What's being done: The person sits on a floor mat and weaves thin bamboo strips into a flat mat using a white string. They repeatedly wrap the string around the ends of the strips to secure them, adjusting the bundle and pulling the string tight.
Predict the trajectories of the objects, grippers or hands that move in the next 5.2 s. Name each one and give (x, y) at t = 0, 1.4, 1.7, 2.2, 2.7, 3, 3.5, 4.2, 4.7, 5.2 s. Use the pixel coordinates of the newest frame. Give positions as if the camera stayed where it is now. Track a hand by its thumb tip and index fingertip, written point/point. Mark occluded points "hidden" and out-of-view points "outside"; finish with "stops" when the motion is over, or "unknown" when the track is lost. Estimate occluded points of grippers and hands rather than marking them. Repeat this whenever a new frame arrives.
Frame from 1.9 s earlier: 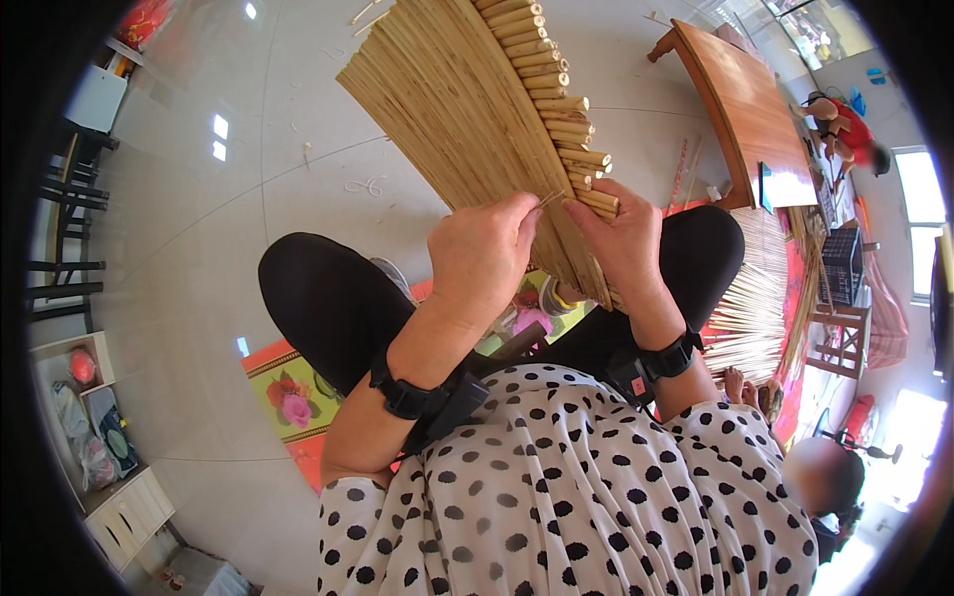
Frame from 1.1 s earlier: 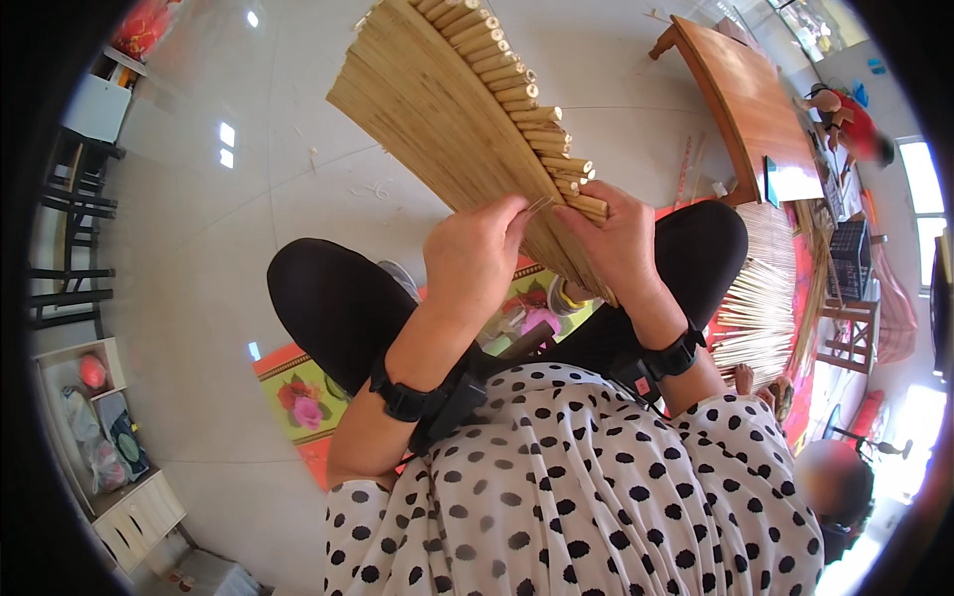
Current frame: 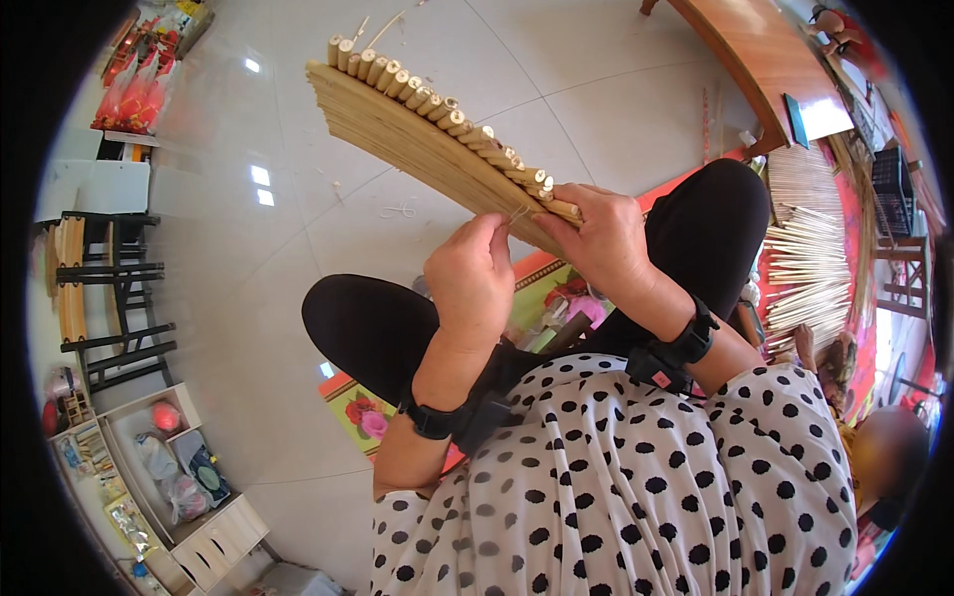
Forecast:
woven bamboo stick mat: (440, 149) (410, 219) (413, 198) (411, 222) (433, 159) (455, 152) (528, 124) (599, 154) (593, 175) (568, 149)
white string: (517, 216) hidden hidden (507, 247) (507, 247) (507, 247) (507, 247) (661, 268) (691, 349) (439, 263)
left hand: (502, 229)/(499, 221) (427, 284)/(401, 249) (369, 262)/(349, 240) (366, 264)/(322, 225) (343, 258)/(301, 227) (391, 245)/(344, 216) (448, 317)/(459, 310) (614, 240)/(616, 223) (627, 265)/(630, 268) (223, 288)/(235, 274)
right hand: (538, 218)/(550, 193) (491, 322)/(460, 270) (500, 310)/(487, 256) (495, 322)/(476, 284) (523, 394)/(491, 354) (534, 216)/(493, 211) (563, 214)/(549, 191) (686, 201)/(664, 165) (695, 219)/(670, 180) (664, 167)/(642, 139)

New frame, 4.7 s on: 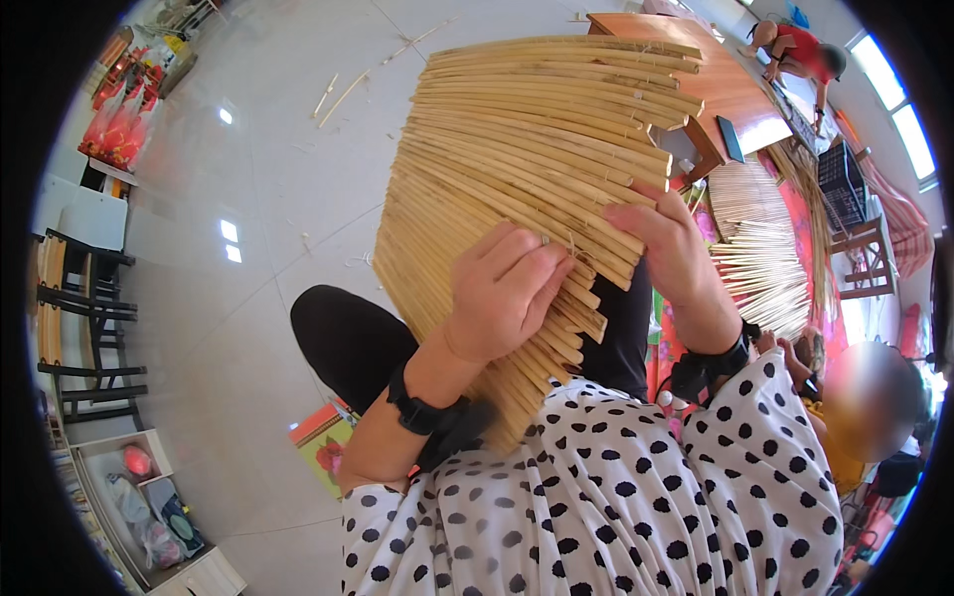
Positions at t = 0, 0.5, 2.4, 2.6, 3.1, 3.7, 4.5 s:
woven bamboo stick mat: (522, 191) (503, 176) (460, 187) (461, 185) (446, 190) (452, 189) (466, 204)
white string: (568, 243) (397, 253) (331, 302) (338, 297) (326, 298) (326, 298) (341, 303)
left hand: (555, 258)/(557, 259) (216, 280)/(227, 271) (505, 248)/(496, 230) (511, 253)/(505, 246) (488, 254)/(484, 239) (464, 259)/(459, 243) (501, 263)/(497, 256)
right hand: (611, 214)/(587, 188) (583, 179)/(566, 162) (524, 181)/(511, 169) (522, 183)/(511, 170) (520, 184)/(504, 169) (522, 182)/(505, 166) (511, 174)/(503, 170)

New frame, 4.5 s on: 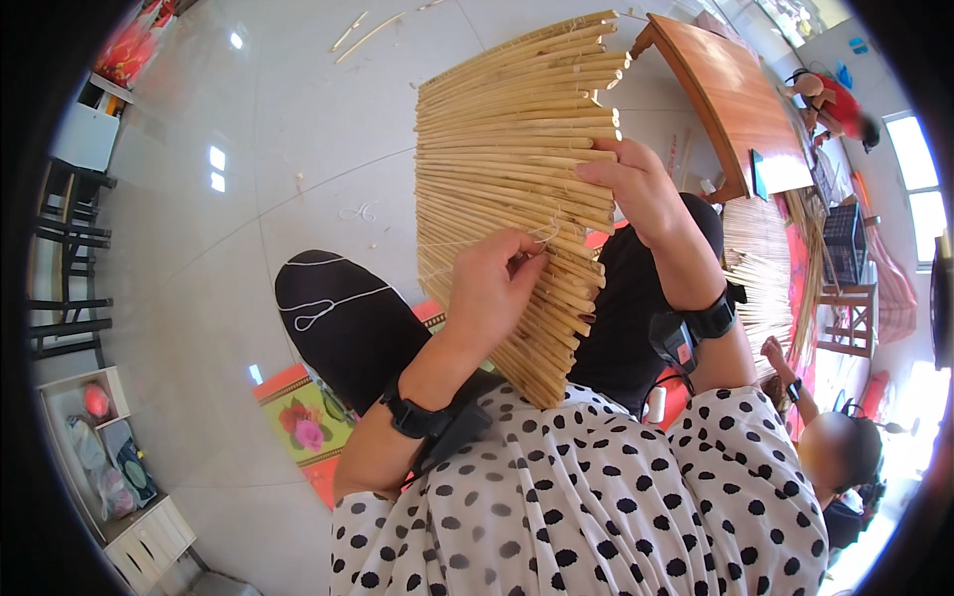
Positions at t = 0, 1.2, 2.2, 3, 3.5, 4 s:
woven bamboo stick mat: (514, 186) (516, 178) (511, 179) (501, 197) (517, 203) (522, 207)
white string: (365, 292) (364, 271) (368, 278) (365, 278) (372, 276) (381, 282)
left hand: (537, 259)/(532, 250) (525, 281)/(513, 269) (544, 258)/(544, 252) (518, 211)/(523, 215) (536, 213)/(541, 214) (528, 209)/(532, 213)
right hand: (577, 168)/(561, 158) (586, 185)/(564, 169) (573, 189)/(556, 168) (543, 156)/(548, 155) (568, 195)/(575, 141) (577, 207)/(569, 194)

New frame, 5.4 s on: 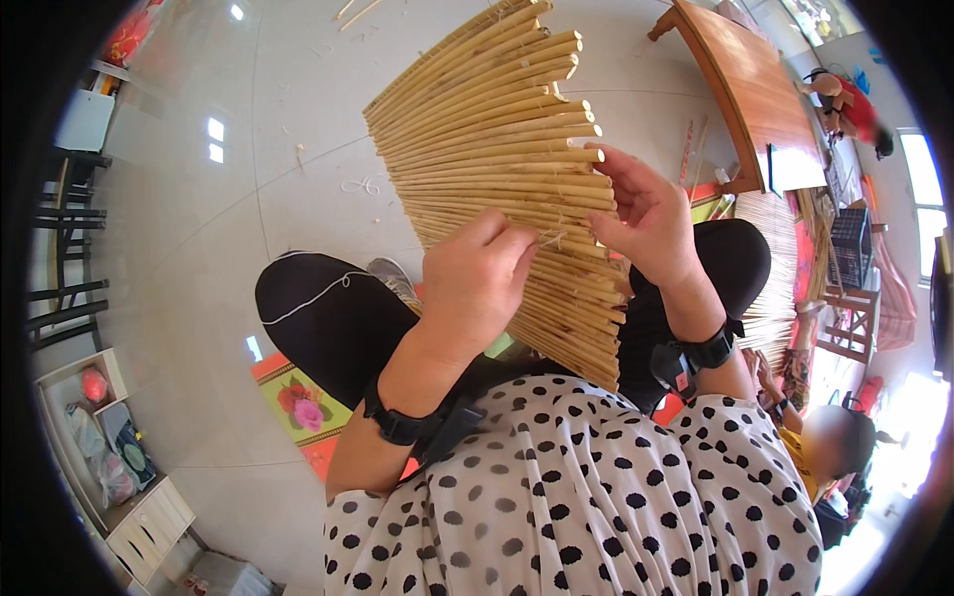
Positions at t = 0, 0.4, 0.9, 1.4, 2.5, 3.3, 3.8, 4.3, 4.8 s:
woven bamboo stick mat: (504, 186) (499, 186) (495, 187) (492, 187) (486, 187) (477, 186) (474, 188) (466, 198) (467, 202)
left hand: (528, 247)/(531, 239) (532, 252)/(537, 244) (528, 252)/(533, 244) (518, 251)/(525, 242) (518, 256)/(524, 250) (518, 261)/(522, 259) (513, 253)/(516, 249) (478, 269)/(479, 262) (465, 279)/(463, 273)
right hand: (590, 217)/(585, 150) (586, 228)/(582, 156) (582, 227)/(575, 157) (578, 229)/(569, 157) (574, 234)/(567, 159) (570, 235)/(559, 166) (561, 249)/(558, 199) (550, 264)/(549, 239) (551, 265)/(552, 236)

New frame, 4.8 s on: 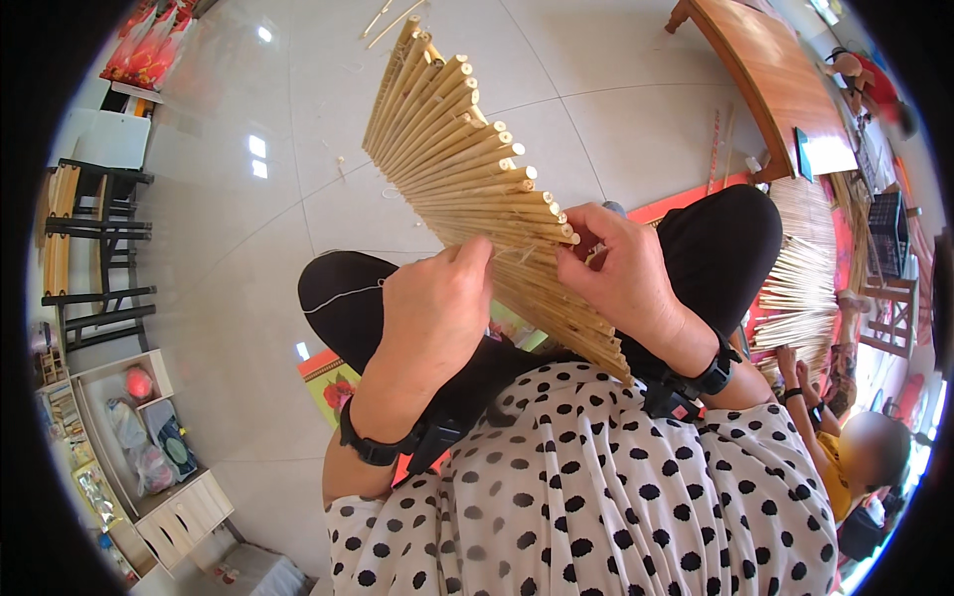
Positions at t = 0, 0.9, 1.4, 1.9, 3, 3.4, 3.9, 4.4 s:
woven bamboo stick mat: (480, 197) (483, 198) (488, 196) (476, 190) (504, 140) (524, 132) (444, 138) (437, 121)
white string: (370, 286) (376, 286) (377, 285) (379, 284) (381, 253) (381, 253) (443, 204) (521, 152)
left hand: (482, 266)/(479, 261) (488, 265)/(487, 263) (507, 256)/(505, 252) (532, 244)/(516, 226) (509, 281)/(537, 229) (447, 239)/(487, 206) (267, 139)/(249, 116) (520, 152)/(518, 185)
right hand: (562, 251)/(561, 224) (556, 242)/(576, 237) (561, 243)/(577, 240) (555, 250)/(569, 242) (579, 112)/(572, 88) (584, 104)/(556, 66) (538, 134)/(562, 107) (546, 143)/(589, 130)

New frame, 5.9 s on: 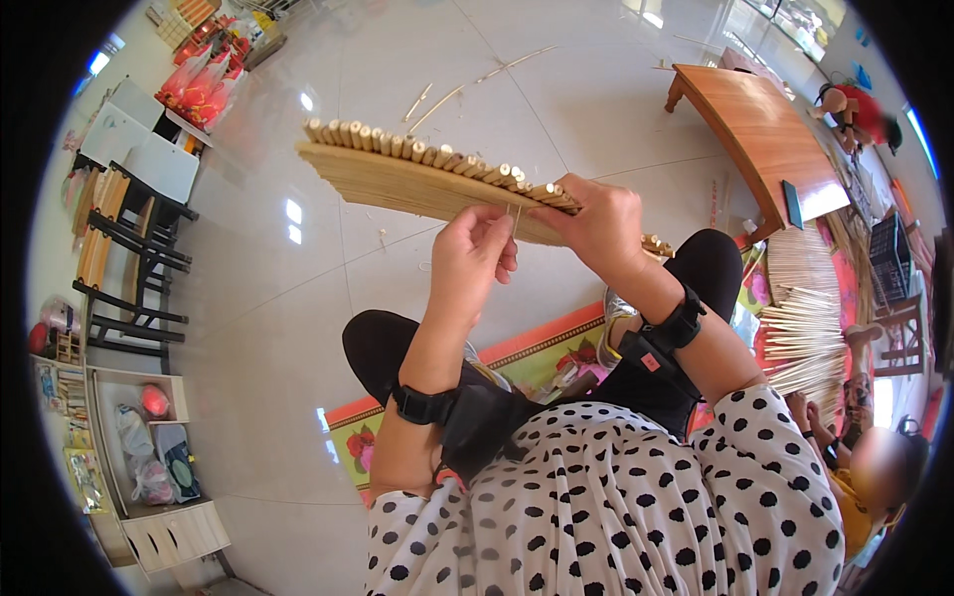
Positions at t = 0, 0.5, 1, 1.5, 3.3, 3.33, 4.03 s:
woven bamboo stick mat: (462, 185) (525, 158) (517, 155) (474, 199) (547, 245) (550, 241) (559, 221)
white string: (516, 221) (427, 319) (368, 369) (393, 367) (378, 387) (381, 385) (418, 394)
left hand: (507, 215)/(510, 221) (362, 378)/(360, 379) (244, 476)/(243, 478) (480, 275)/(493, 269) (464, 304)/(468, 296) (469, 306)/(473, 298) (558, 359)/(561, 353)
right hand: (535, 212)/(562, 196) (578, 196)/(596, 185) (598, 208)/(600, 199) (577, 236)/(573, 223) (573, 270)/(569, 262) (577, 269)/(573, 261) (602, 291)/(592, 267)

